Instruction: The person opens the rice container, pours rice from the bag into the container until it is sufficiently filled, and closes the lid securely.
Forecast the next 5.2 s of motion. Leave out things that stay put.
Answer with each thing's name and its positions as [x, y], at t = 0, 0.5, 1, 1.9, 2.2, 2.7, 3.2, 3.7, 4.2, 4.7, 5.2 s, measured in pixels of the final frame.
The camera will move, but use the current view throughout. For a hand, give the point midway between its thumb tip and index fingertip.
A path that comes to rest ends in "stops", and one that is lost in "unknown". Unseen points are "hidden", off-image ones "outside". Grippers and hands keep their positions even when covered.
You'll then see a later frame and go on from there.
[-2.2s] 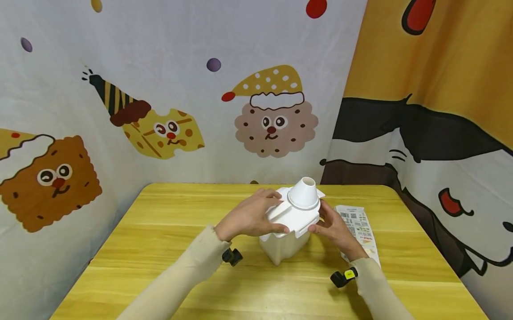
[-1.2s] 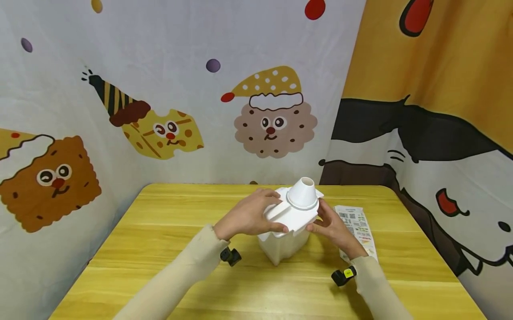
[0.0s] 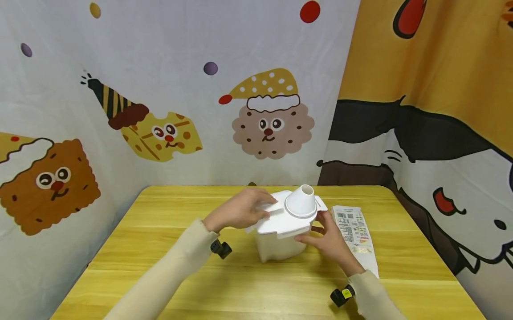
white plastic rice container with spouted lid: [285, 226] [283, 226] [283, 227] [277, 228] [276, 227] [275, 228] stops
left hand: [276, 212] [273, 211] [271, 208] [261, 204] [262, 203] [271, 206] [268, 204] [267, 207] [268, 213] stops
right hand: [305, 221] [304, 223] [302, 223] [296, 227] [293, 229] [293, 227] [287, 229] [285, 231] [295, 229] stops

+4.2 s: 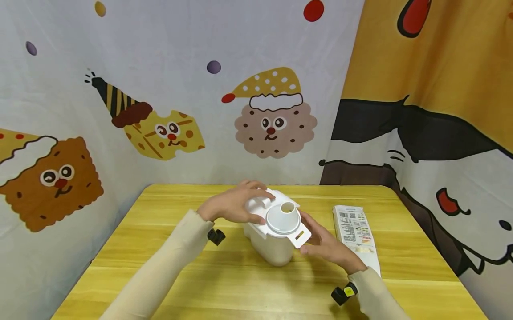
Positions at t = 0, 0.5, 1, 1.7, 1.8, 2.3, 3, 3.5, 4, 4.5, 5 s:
left hand: [271, 212] [271, 212] [271, 213] [270, 214] [270, 213] [270, 210] [266, 201] [265, 201] [266, 201] [267, 197] [268, 198]
right hand: [297, 228] [300, 225] [297, 224] [294, 226] [294, 225] [293, 227] [290, 227] [284, 233] stops

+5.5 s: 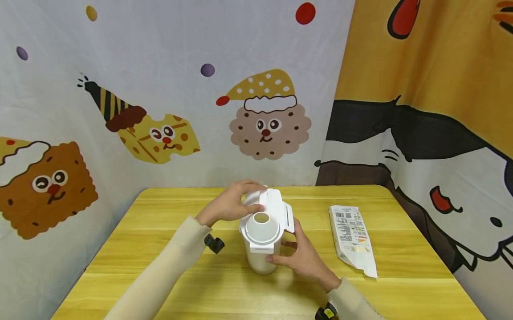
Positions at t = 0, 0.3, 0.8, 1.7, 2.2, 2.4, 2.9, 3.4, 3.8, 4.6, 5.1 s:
left hand: [266, 200] [266, 199] [271, 225] [262, 222] [263, 218] [264, 218] [267, 229] [267, 232] stops
right hand: [277, 235] [280, 230] [278, 230] [274, 235] [284, 230] [287, 223] [290, 216] [288, 216] [288, 214] stops

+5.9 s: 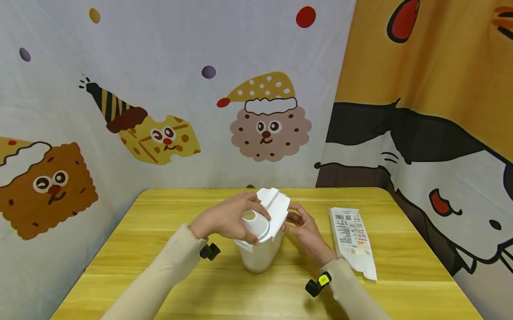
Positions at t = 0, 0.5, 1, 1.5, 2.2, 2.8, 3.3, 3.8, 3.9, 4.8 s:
left hand: [265, 234] [263, 226] [259, 225] [253, 221] [252, 214] [249, 212] [244, 207] [242, 203] [241, 201] [240, 193]

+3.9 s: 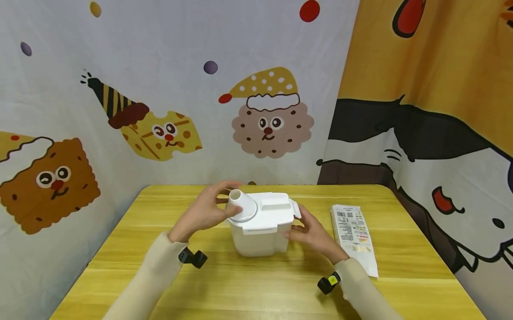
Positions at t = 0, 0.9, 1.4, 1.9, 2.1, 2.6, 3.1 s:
left hand: [243, 198] [242, 190] [242, 188] [260, 200] [271, 210] [280, 217] [278, 217]
right hand: [286, 217] [284, 223] [283, 226] [296, 214] [296, 213] [290, 217] [288, 215]

